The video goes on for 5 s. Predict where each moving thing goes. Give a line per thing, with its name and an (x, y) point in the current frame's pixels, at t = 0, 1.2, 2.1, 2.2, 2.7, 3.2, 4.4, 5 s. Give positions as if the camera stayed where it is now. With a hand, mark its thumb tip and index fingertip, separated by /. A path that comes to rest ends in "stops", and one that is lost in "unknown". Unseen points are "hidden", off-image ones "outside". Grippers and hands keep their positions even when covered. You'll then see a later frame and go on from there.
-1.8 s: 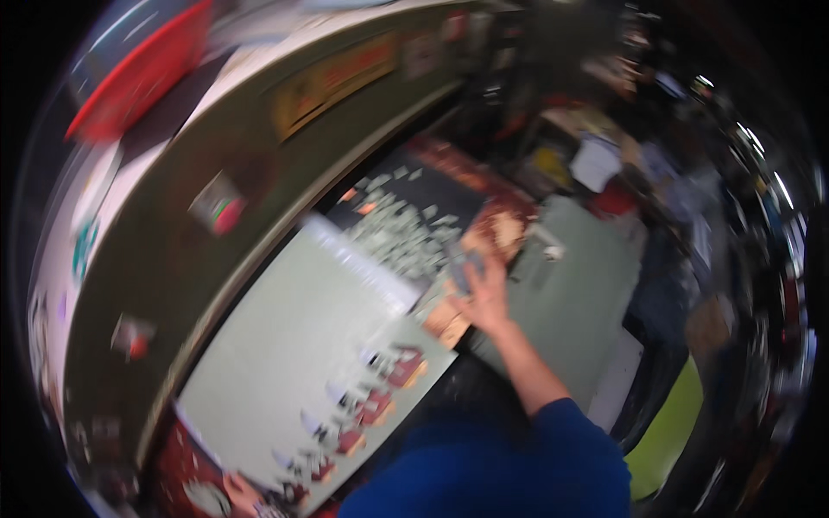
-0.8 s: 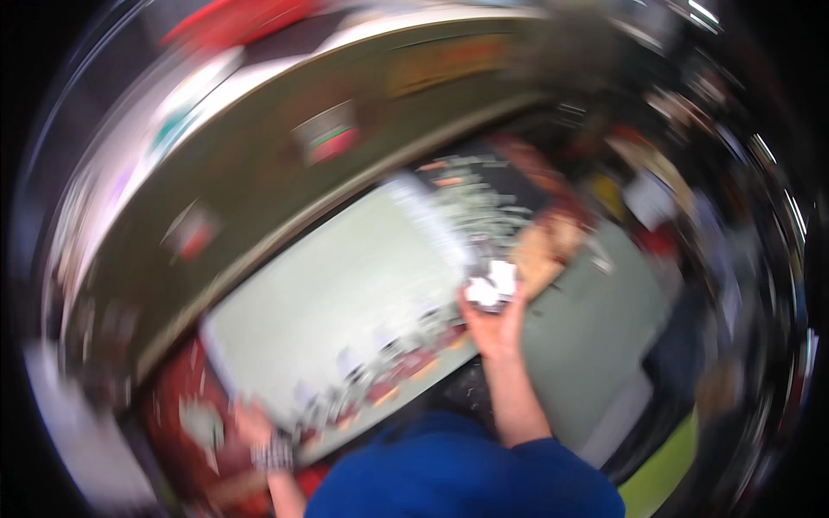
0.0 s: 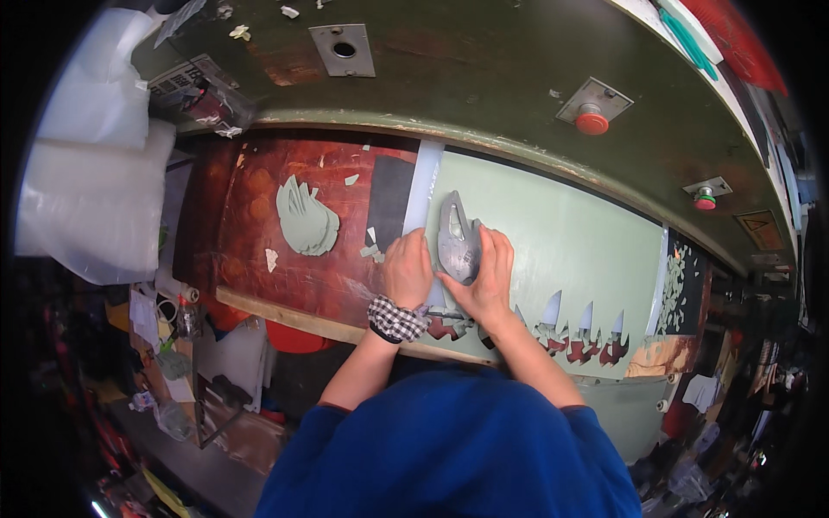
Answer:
dark metal cutting die: (457, 242) hidden (494, 231) (497, 236) (556, 252) (545, 198) (545, 198) (573, 244)
large pale green sheet: (551, 253) (539, 225) (555, 253) (555, 253) (555, 253) (555, 253) (540, 222) (546, 254)
worn red wooden sliding table: (291, 265) (347, 174) (310, 271) (310, 271) (310, 271) (319, 220) (327, 201) (301, 276)
bunch of pale green cutouts: hidden hidden (467, 266) (467, 266) (464, 255) (417, 204) (436, 209) (477, 257)
left hand: (421, 243)/(421, 232) (415, 220)/(408, 231) (457, 248)/(457, 242) (475, 239)/(477, 237) (436, 248)/(431, 248) (393, 206)/(394, 205) (427, 222)/(422, 224) (456, 241)/(462, 241)
right hand: (448, 273)/(484, 226) (582, 270)/(618, 252) (493, 271)/(528, 220) (495, 274)/(530, 221) (538, 289)/(589, 242) (598, 227)/(642, 207) (612, 228)/(632, 212) (574, 278)/(588, 241)

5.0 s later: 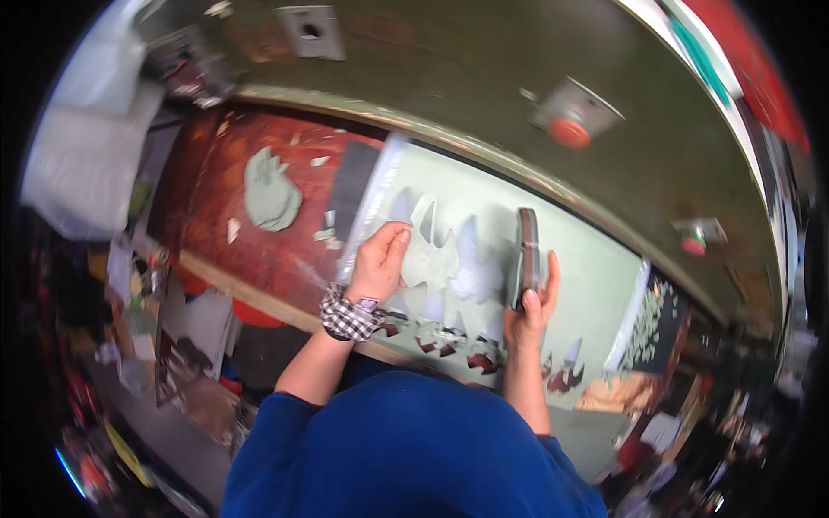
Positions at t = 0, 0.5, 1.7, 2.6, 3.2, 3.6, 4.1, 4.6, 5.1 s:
dark metal cutting die: (526, 259) (548, 275) (560, 219) (560, 219) (527, 290) (558, 293) (589, 337) (605, 360) (560, 302)
large pale green sheet: (505, 259) (505, 259) (501, 239) (514, 229) (504, 262) (504, 262) (504, 262) (504, 262) (491, 262)
worn red wooden sliding table: (253, 246) (253, 246) (286, 172) (284, 181) (268, 244) (276, 269) (276, 269) (276, 269) (273, 231)
bunch of pale green cutouts: (427, 253) (492, 260) (371, 223) (389, 216) (332, 282) (502, 304) (541, 318) (513, 313) (408, 281)
left hand: (406, 233)/(414, 234) (478, 252)/(474, 238) (359, 212)/(346, 208) (398, 197)/(386, 199) (315, 269)/(317, 267) (497, 264)/(494, 264) (520, 292)/(521, 282) (495, 279)/(499, 272) (381, 260)/(391, 242)
right hand: (525, 293)/(553, 255) (559, 304)/(553, 257) (668, 227)/(707, 252) (611, 284)/(639, 286) (510, 308)/(556, 280) (551, 330)/(565, 293) (606, 368)/(600, 328) (595, 392)/(605, 356) (538, 319)/(594, 302)

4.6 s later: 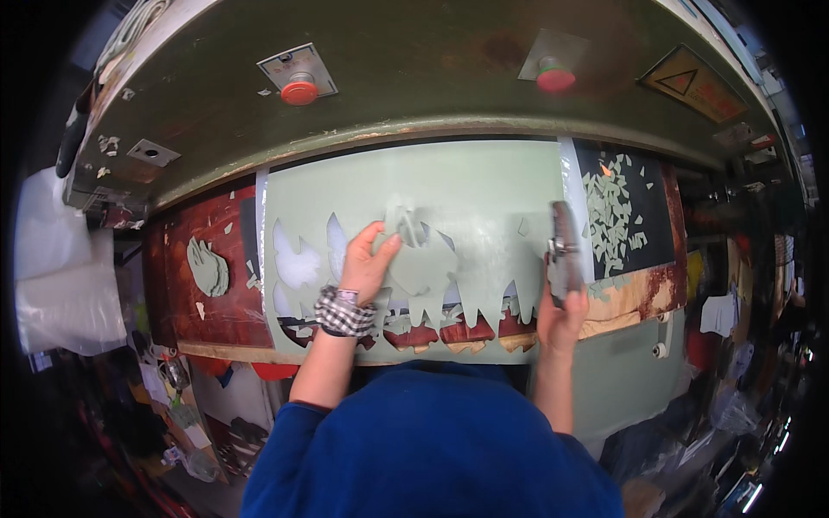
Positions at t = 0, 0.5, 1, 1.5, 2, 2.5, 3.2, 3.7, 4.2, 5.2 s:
dark metal cutting die: (562, 254) (479, 226) (483, 205) (483, 205) (483, 205) (483, 205) (493, 231) (501, 217) (632, 245) (529, 170)
large pale green sheet: (421, 227) (411, 233) (401, 255) (405, 248) (402, 237) (412, 226) (412, 226) (412, 226) (412, 226) (401, 240)
worn red wooden sliding table: (214, 313) (205, 292) (204, 267) (199, 238) (196, 269) (208, 306) (208, 306) (208, 306) (208, 306) (197, 243)
bunch of pale green cutouts: (417, 256) (323, 290) (280, 285) (273, 258) (288, 284) (426, 318) (207, 266) (195, 264) stops
left hand: (394, 238)/(398, 232) (292, 275)/(298, 257) (256, 271)/(253, 270) (254, 250)/(247, 249) (264, 277)/(260, 272) (400, 338)/(390, 328) (192, 264)/(169, 247) (476, 227)/(467, 230) (519, 215)/(517, 188) (259, 268)/(239, 259)
right hand: (572, 294)/(567, 254) (471, 256)/(512, 204) (519, 114)/(602, 120) (478, 239)/(499, 219) (490, 266)/(496, 260) (408, 330)/(425, 332) (505, 281)/(524, 223) (513, 246)/(519, 214) (652, 268)/(629, 240) (521, 185)/(562, 150)

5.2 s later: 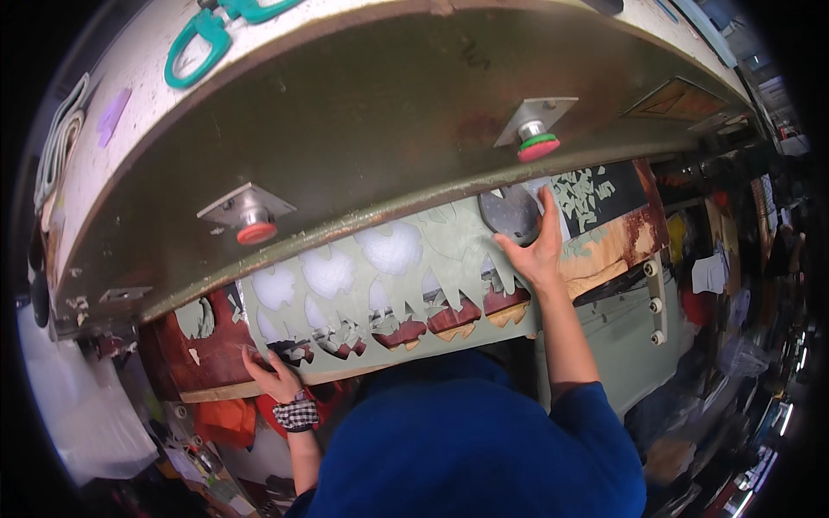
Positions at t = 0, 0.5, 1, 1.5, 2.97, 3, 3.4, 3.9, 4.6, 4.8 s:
dark metal cutting die: (510, 212) (507, 224) (504, 235) (500, 246) (611, 315) stops
large pale green sheet: (389, 265) (383, 280) (375, 258) (385, 281) (408, 290) (408, 290) (408, 290) (399, 291) (417, 308) (417, 308)
worn red wooden sliding table: (205, 356) (191, 324) (196, 330) (202, 374) (250, 431) stops
pale green cutout piece: (447, 228) (447, 228) (447, 228) (447, 228) (447, 228) (447, 228) (447, 228) (447, 228) (477, 316) (353, 269)
pale green cutout piece: hidden hidden hidden hidden (507, 406) (505, 407) (507, 411) (203, 361) (224, 390) (224, 390)
left hand: (267, 352)/(245, 347) (245, 304)/(225, 299) (241, 309)/(239, 315) (234, 359)/(230, 352) (506, 371)/(507, 367) (505, 374)/(504, 371) (490, 395)/(491, 390) (188, 374)/(186, 364) (485, 342)/(497, 323) (354, 301)/(367, 280)
right hand: (503, 231)/(547, 186) (478, 145)/(567, 118) (510, 217)/(509, 228) (492, 276)/(513, 232) (516, 366)/(513, 363) (514, 371)/(511, 368) (522, 395)/(523, 395) (557, 334)/(558, 323) (503, 354)/(523, 322) (504, 356)/(523, 325)

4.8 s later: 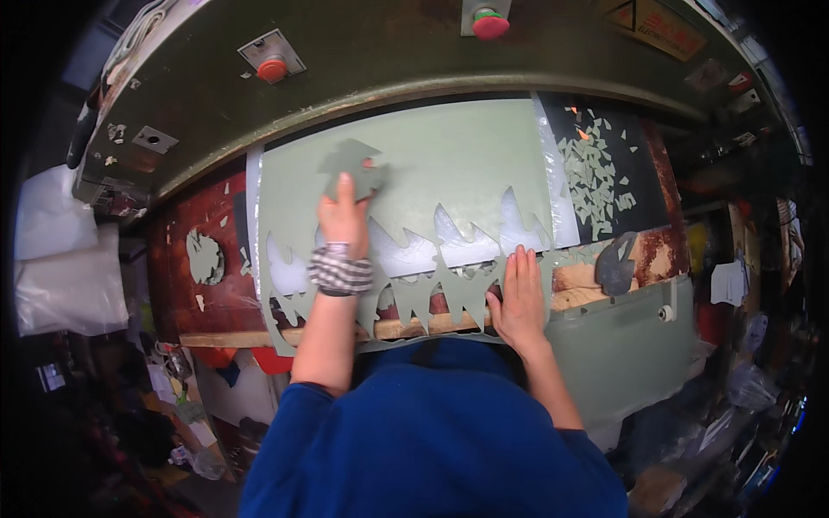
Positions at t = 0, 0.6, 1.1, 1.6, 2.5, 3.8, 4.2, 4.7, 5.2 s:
dark metal cutting die: (615, 265) (615, 265) (619, 263) (621, 261) (406, 206) hidden hidden (286, 207) (319, 207)
large pale green sheet: (408, 214) (408, 214) (401, 213) (385, 215) (385, 215) (372, 212) (408, 179) (420, 201) (420, 201)
worn red wooden sliding table: (214, 304) (214, 304) (214, 304) (214, 304) (214, 304) (221, 213) (637, 168) (215, 215) (210, 286)
pale green cutout piece: (352, 168) (397, 258) (203, 252) (219, 242) stops
left hand: (341, 172)/(360, 167) (365, 255)/(388, 242) (196, 273)/(190, 265) (247, 248)/(241, 226) (256, 209)/(232, 203) (258, 217)/(259, 223) (256, 224)/(258, 230) (253, 239)/(251, 228) (289, 219)/(296, 219)
right hand: (492, 296)/(514, 256) (420, 284)/(444, 296) (579, 260)/(586, 253) (611, 266)/(632, 255) (406, 244)/(441, 191) (455, 76)/(529, 51) (518, 167)/(527, 170) (294, 232)/(292, 175) (307, 241)/(331, 175)

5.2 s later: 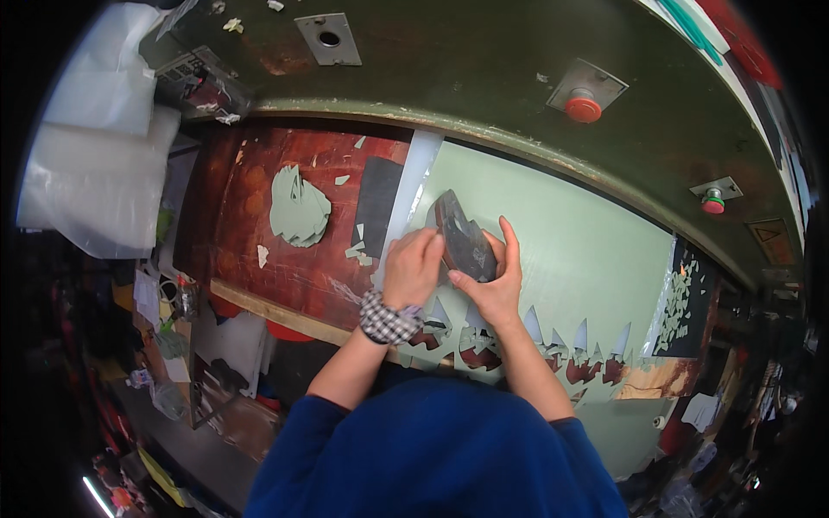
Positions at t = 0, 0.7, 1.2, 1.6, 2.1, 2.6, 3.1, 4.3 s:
dark metal cutting die: (465, 240) (509, 257) (511, 217) (511, 217) (511, 217) (518, 273) (608, 300) hidden
large pale green sheet: (538, 265) (538, 265) (518, 272) (517, 276) (530, 270) (531, 285) (531, 285) (497, 270)
worn red wooden sliding table: (285, 265) (285, 265) (298, 211) (296, 201) (304, 207) (277, 284) (277, 284) (288, 202)
pair of pale green cutouts: hidden (443, 232) (443, 232) (443, 232) (443, 232) (443, 232) (467, 288) (357, 261)
left hand: (435, 239)/(437, 241) (419, 241)/(415, 222) (380, 242)/(375, 252) (378, 227)/(373, 242) (372, 264)/(370, 277) (452, 283)/(451, 274) (470, 279)/(467, 269) (358, 229)/(353, 241)
right hand: (449, 275)/(502, 217) (495, 290)/(546, 236) (688, 200)/(730, 221) (673, 265)/(700, 275) (662, 310)/(671, 306) (508, 305)/(559, 260) (600, 328)/(627, 304) (651, 237)/(704, 247)

